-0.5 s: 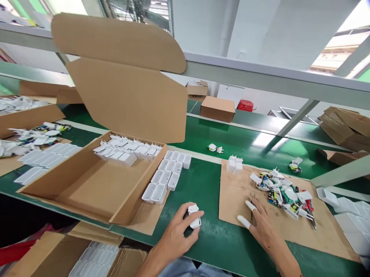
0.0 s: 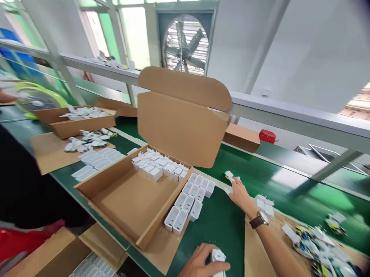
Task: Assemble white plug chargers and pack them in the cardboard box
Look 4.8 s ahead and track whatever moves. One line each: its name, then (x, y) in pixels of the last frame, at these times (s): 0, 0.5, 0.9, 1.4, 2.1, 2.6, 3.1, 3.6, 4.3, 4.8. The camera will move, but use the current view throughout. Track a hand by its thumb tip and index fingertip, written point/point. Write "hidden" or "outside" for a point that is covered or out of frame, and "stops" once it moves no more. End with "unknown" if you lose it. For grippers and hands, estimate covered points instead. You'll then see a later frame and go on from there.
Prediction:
white plug charger: (219, 263) (218, 266) (217, 266) (216, 266) (210, 242) (206, 242) stops
circuit board with white plug cap: (230, 175) (220, 191) (291, 248) (305, 257) stops
left hand: outside/(227, 265) outside/(227, 267) outside/(228, 265) outside/(226, 265) (205, 236)/(209, 225) (200, 232)/(205, 227) (200, 235)/(206, 228) stops
right hand: (231, 190)/(228, 183) (226, 200)/(224, 197) (295, 264)/(286, 248) outside/(305, 272) outside/(283, 275) outside outside outside outside outside

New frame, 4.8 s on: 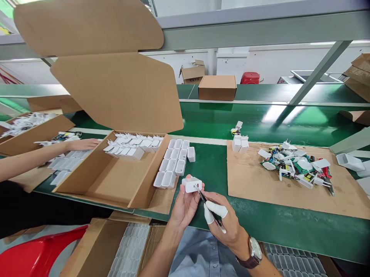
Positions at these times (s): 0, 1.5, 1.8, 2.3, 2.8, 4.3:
metal tweezers: (212, 211) (227, 214) (221, 215) (217, 220) (216, 222) (230, 218)
right hand: (211, 212)/(205, 202) (223, 213)/(224, 209) (217, 212)/(215, 209) (216, 221)/(210, 210) (215, 222)/(209, 210) (230, 215)/(228, 210)

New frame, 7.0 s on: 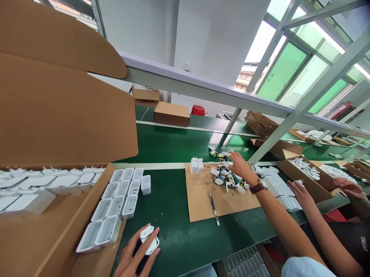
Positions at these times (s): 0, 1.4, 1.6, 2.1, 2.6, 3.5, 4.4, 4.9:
white plug charger: (149, 240) (187, 166) (189, 162) (196, 164) (191, 165) stops
white charger shell: (146, 184) (146, 184) (146, 184) (146, 184) (146, 184) (162, 182) (185, 224) (185, 224)
left hand: (152, 247)/(159, 229) (188, 172)/(188, 169) (191, 170)/(189, 155) (202, 170)/(199, 159) (203, 167)/(199, 152) (160, 187)/(161, 188) (159, 235)/(157, 219) (162, 227)/(161, 214)
right hand: (232, 164)/(224, 157) (221, 210)/(218, 199) (221, 211)/(218, 200) (221, 209)/(218, 199) (221, 209)/(218, 201) (223, 199)/(221, 187) (224, 180)/(220, 174) (222, 188)/(216, 177)

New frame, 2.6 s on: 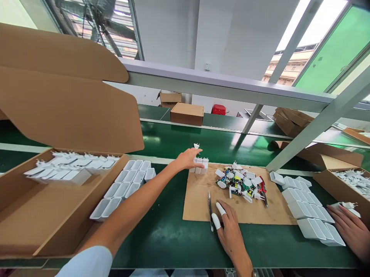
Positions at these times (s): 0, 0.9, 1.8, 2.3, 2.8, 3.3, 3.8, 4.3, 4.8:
circuit board with white plug cap: (221, 184) (221, 184) (221, 184) (221, 184) (220, 184) (218, 187) (215, 198) (210, 204) (200, 207)
white charger shell: (150, 175) (162, 176) (173, 221) stops
left hand: (203, 166)/(202, 151) (158, 180)/(159, 182) (152, 225)/(154, 209) (155, 218)/(158, 206) (151, 218)/(151, 207) (166, 268)/(173, 243) (161, 246)/(164, 235) (151, 220)/(153, 211) (149, 221)/(152, 207)
right hand: (218, 215)/(215, 206) (220, 205)/(220, 191) (226, 184)/(221, 177) (224, 193)/(218, 179) (223, 190)/(218, 181) (220, 188)/(219, 180) (218, 202)/(218, 192) (213, 208)/(214, 196) (201, 210)/(204, 197)

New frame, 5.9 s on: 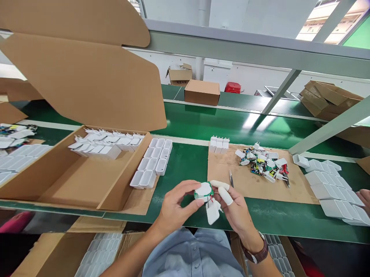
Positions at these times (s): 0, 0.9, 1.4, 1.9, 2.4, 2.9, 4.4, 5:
circuit board with white plug cap: (203, 192) (205, 211) (223, 198) (203, 196) (192, 193) (191, 193) (186, 192) (183, 192)
white charger shell: (201, 193) (201, 193) (201, 193) (189, 194) (185, 194) (184, 194) (185, 194) (187, 192)
left hand: (201, 198)/(201, 187) (209, 210)/(197, 218) (203, 206)/(200, 176) (192, 198)/(191, 181) (189, 197)/(189, 180) (188, 196)/(189, 180) (186, 197)/(186, 180) (182, 196)/(179, 188)
right hand: (218, 189)/(209, 184) (218, 216)/(207, 200) (229, 207)/(228, 191) (210, 203)/(207, 189) (202, 200)/(194, 186) (201, 199)/(192, 185) (196, 197)/(183, 189) (193, 197)/(183, 188)

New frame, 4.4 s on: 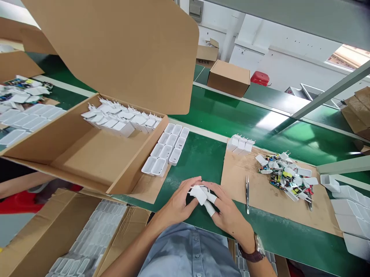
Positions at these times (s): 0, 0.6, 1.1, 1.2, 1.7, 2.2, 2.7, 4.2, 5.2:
circuit board with white plug cap: (199, 193) (197, 193) (197, 193) (197, 193) (199, 189) (211, 190) (213, 183) hidden (204, 179)
white charger shell: (198, 195) (202, 193) (203, 194) (203, 194) (203, 193) (211, 203) (209, 190) (207, 210) (201, 190)
left hand: (198, 197)/(201, 179) (194, 195)/(194, 187) (193, 195)/(194, 187) (193, 195)/(193, 187) (198, 197)/(192, 178) (217, 211)/(211, 187) (205, 202)/(199, 180) (215, 214)/(207, 192) (201, 196)/(202, 179)
right hand: (210, 201)/(199, 190) (206, 200)/(198, 189) (204, 201)/(202, 190) (204, 201)/(199, 190) (206, 201)/(201, 193) (219, 198)/(214, 189) (215, 199)/(213, 189) (210, 203)/(202, 196) (251, 200)/(246, 192)

